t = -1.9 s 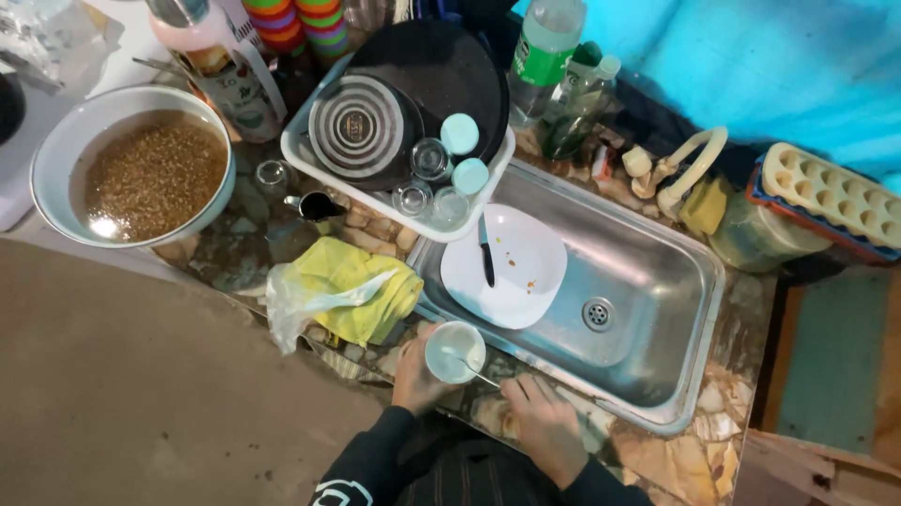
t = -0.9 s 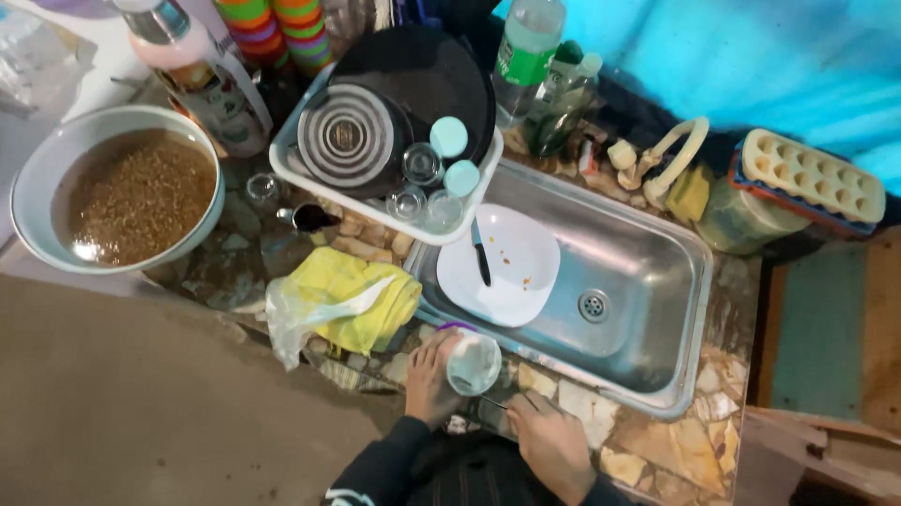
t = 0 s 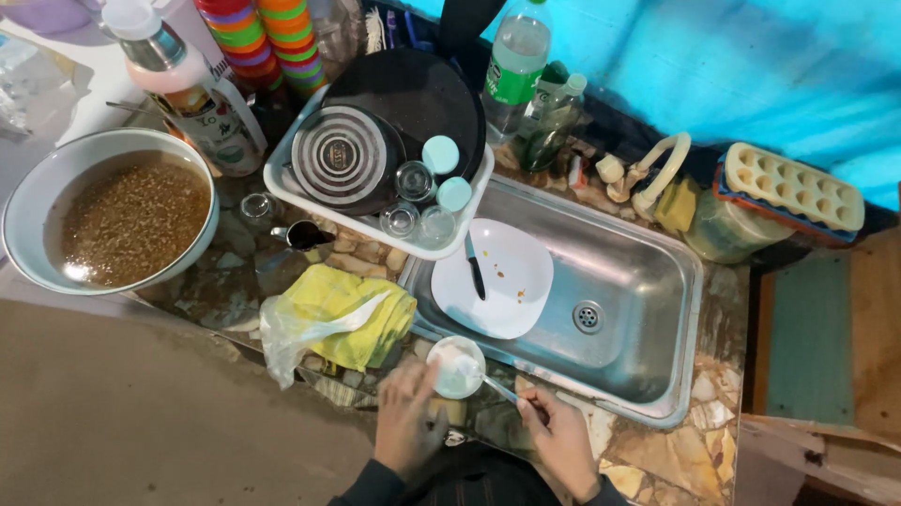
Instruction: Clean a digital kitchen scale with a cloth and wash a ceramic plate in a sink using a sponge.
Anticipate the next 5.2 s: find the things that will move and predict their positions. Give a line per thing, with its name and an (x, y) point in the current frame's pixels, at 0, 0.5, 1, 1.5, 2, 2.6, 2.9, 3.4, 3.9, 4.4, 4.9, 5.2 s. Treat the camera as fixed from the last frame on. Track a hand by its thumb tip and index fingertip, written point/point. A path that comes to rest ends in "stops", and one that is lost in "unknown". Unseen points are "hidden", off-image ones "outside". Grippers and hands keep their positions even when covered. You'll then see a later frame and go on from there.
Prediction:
small translucent plastic container: (456, 367) (456, 367) (456, 367) (456, 367) (456, 367) (452, 374) (452, 378) (450, 373) (450, 373) (450, 373) (445, 366) (423, 372)
purple round lid: (419, 346) (419, 346) (419, 346) (419, 346) (419, 346) (419, 346) (419, 346) (419, 346) (419, 346) (419, 346) (479, 350) (464, 347)
metal spoon: (500, 388) (494, 391) (494, 385) (479, 391) (480, 384) (474, 400) (473, 406) (531, 335) (495, 304) stops
left hand: (448, 412)/(432, 357) (450, 407)/(465, 361) (444, 397)/(442, 356) (439, 393)/(444, 360) (430, 398)/(439, 373) (459, 406)/(418, 343) (459, 403)/(421, 342) (452, 410)/(416, 345) (383, 406)/(380, 371) (416, 415)/(375, 357) (456, 399)/(408, 333) (435, 401)/(366, 341)
right hand: (520, 403)/(520, 403) (517, 402)/(521, 403) (525, 403)/(527, 407) (505, 402)/(505, 405) (502, 399)/(503, 410) (491, 427)/(491, 420) (493, 420)/(495, 417) (551, 364)/(541, 366) (498, 312)/(503, 305) (462, 334)/(450, 312) (483, 360)/(483, 342) (452, 388)/(473, 326)

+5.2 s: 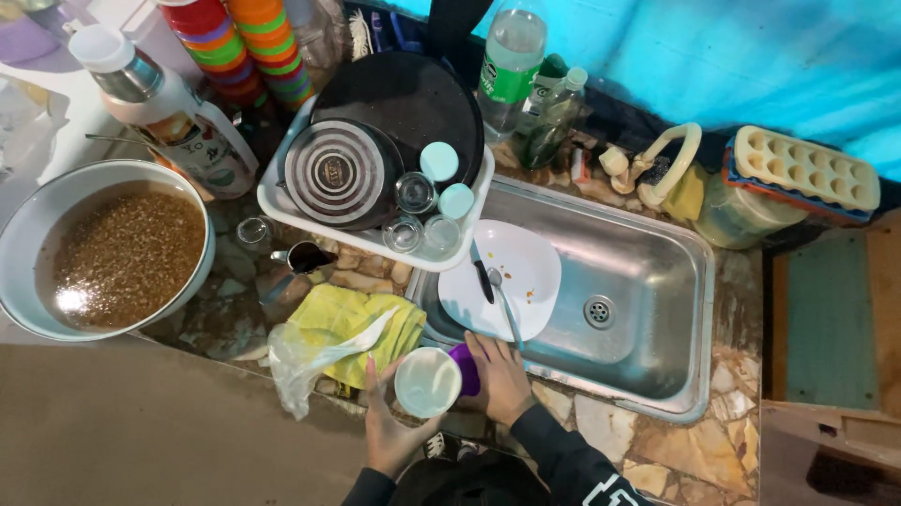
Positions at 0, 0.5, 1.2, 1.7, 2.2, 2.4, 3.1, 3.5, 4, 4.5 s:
small translucent plastic container: (427, 382) (450, 393) hidden hidden hidden hidden hidden hidden hidden hidden
purple round lid: (463, 370) (467, 368) (461, 367) (466, 373) (476, 390) (478, 396) (479, 407) (480, 407) (476, 413) (426, 424)
clear plastic bag with white contents: (314, 357) (314, 357) (314, 357) (314, 357) (314, 357) (314, 357) (314, 357) (314, 357) (314, 357) (288, 379)
left hand: (442, 411)/(366, 357) (461, 420)/(408, 358) (406, 413)/(379, 369) (409, 400)/(386, 359) (486, 388)/(482, 346) (491, 403)/(483, 352) (466, 387)/(455, 346) (472, 389)/(457, 348) (465, 392)/(463, 353) (305, 394)/(265, 372)
right hand: (458, 393)/(473, 329) (481, 378)/(481, 362) (420, 385)/(416, 346) (425, 394)/(420, 357) (485, 414)/(487, 400) (481, 420)/(476, 412) (484, 394)/(490, 388) (485, 400)/(488, 395) (482, 437)/(495, 396) (369, 371)/(351, 351)

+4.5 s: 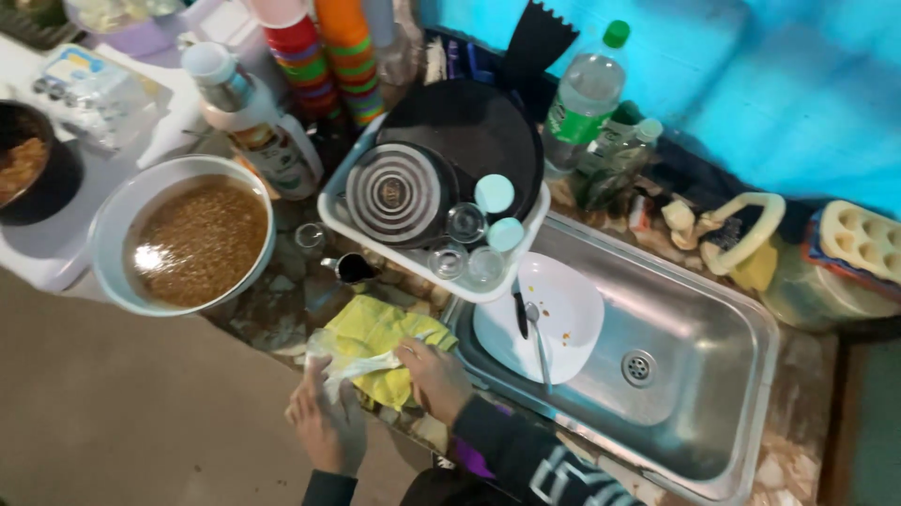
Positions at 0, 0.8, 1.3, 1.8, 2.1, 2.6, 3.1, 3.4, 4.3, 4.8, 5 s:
purple round lid: (472, 451) (472, 451) (472, 451) (472, 451) (472, 451) (472, 451) (478, 429) (464, 417) (473, 427) stops
clear plastic bag with white contents: (345, 368) (421, 369) (479, 388) (470, 400) stops
cream faucet knob: (679, 215) (679, 215) (679, 215) (679, 215) (679, 215) (679, 215) (679, 215) (679, 215) (727, 198) (743, 182) (743, 182)
left hand: (353, 387)/(322, 360) (424, 414)/(398, 385) (471, 416)/(431, 366) (450, 427)/(409, 379) (456, 415)/(401, 373) (463, 418)/(401, 372) (398, 427)/(339, 393) (444, 429)/(377, 377) (552, 365)/(574, 349) (629, 286)/(666, 282) (634, 267)/(666, 269)
right hand: (415, 374)/(400, 353) (471, 408)/(472, 394) (489, 455)/(487, 437) (478, 466)/(474, 449) (473, 466)/(467, 448) (475, 455)/(483, 447) (489, 454)/(518, 390) (460, 437)/(484, 401) (684, 220)/(708, 193) (730, 217)/(726, 193) (690, 253)/(672, 263)

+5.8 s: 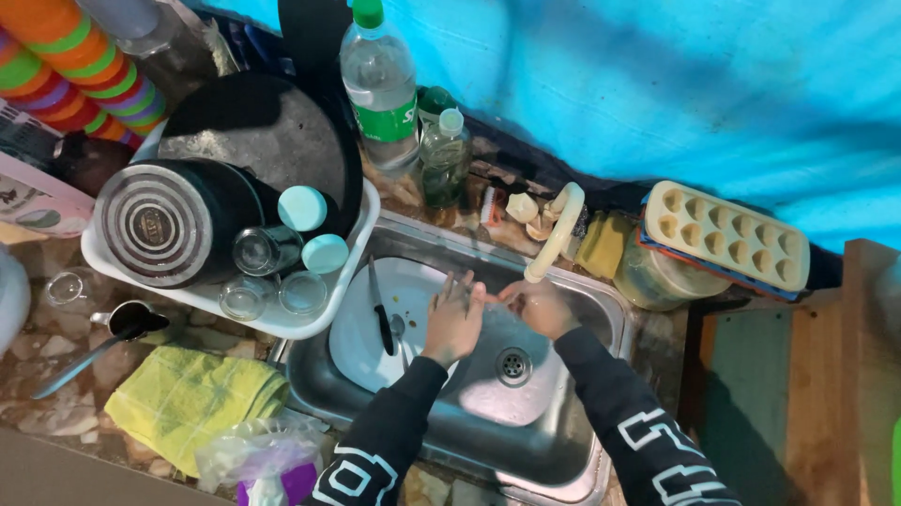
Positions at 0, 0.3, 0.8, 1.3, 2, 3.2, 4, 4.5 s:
metal spoon: (401, 342) (401, 342) (401, 342) (401, 342) (424, 359) (475, 353) (468, 325) (465, 308)
yellow and green sponge: (601, 245) (601, 245) (601, 245) (601, 245) (610, 250) (497, 336) (499, 326) (499, 321)
left hand: (482, 291)/(483, 287) (499, 333)/(494, 295) (502, 327)/(490, 293) (452, 343)/(459, 317) (431, 362)/(424, 367) (464, 372)/(464, 376) (453, 360)/(453, 352) (459, 349)/(457, 337)
right hand: (510, 303)/(498, 298) (491, 293)/(486, 302) (490, 291)/(489, 309) (495, 296)/(495, 301) (587, 280)/(602, 276) (498, 332)/(494, 332) (508, 320)/(494, 324) (513, 310)/(499, 318)

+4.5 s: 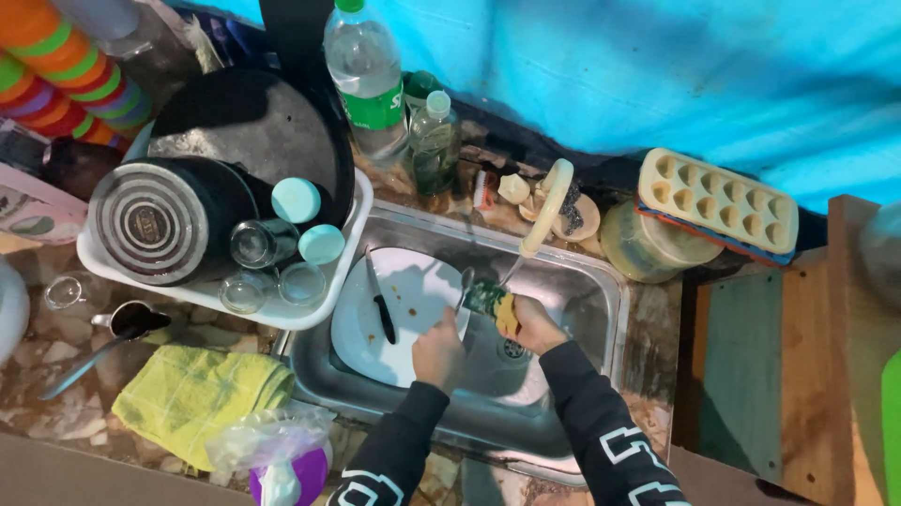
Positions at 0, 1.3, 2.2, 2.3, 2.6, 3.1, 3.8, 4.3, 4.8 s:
metal spoon: (462, 295) (501, 270) (496, 283) (493, 295) (509, 279) (503, 291) hidden hidden hidden
yellow and green sponge: (496, 306) (510, 325) stops
left hand: (458, 334)/(456, 322) (503, 279)/(499, 276) (486, 299)/(480, 298) (467, 308)/(463, 308) (504, 281)/(501, 283) (488, 302)/(482, 301) (383, 305)/(379, 298) (386, 306)/(373, 299) (403, 310)/(396, 307)
right hand: (509, 295)/(496, 303) (507, 268)/(505, 262) (515, 267)/(511, 262) (516, 267)/(511, 263) (508, 273)/(511, 267) (515, 271)/(511, 261) (295, 41)/(284, 9) (279, 67)/outside (390, 248)/(380, 232)

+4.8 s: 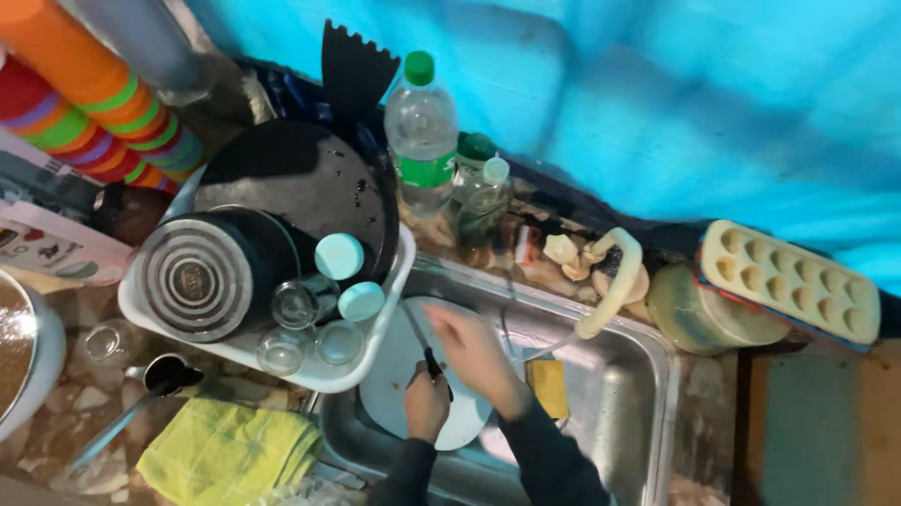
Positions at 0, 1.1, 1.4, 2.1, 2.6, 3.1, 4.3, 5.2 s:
yellow and green sponge: (546, 387) (526, 379) (521, 382) (519, 400) (570, 368) (585, 418) stops
black-handled knife: (428, 354) (449, 398) (471, 398) (506, 411) (507, 419) (514, 370) (513, 386) hidden
white ceramic plate: (427, 372) (427, 372) (427, 372) (427, 372) (427, 372) (427, 372) (427, 372) (438, 393)
left hand: (439, 372)/(431, 369) (442, 428)/(444, 426) (471, 427)/(463, 420) (514, 425)/(499, 407) (499, 441)/(489, 423) (507, 401)/(496, 392) (497, 411)/(488, 403) (372, 199)/(347, 187)
right hand: (439, 321)/(428, 302) (533, 373)/(529, 361) (532, 366)/(521, 363) (507, 388)/(504, 391) (557, 357)/(560, 359) (508, 366)/(514, 370) (551, 350)/(547, 355) (488, 417)/(500, 404)

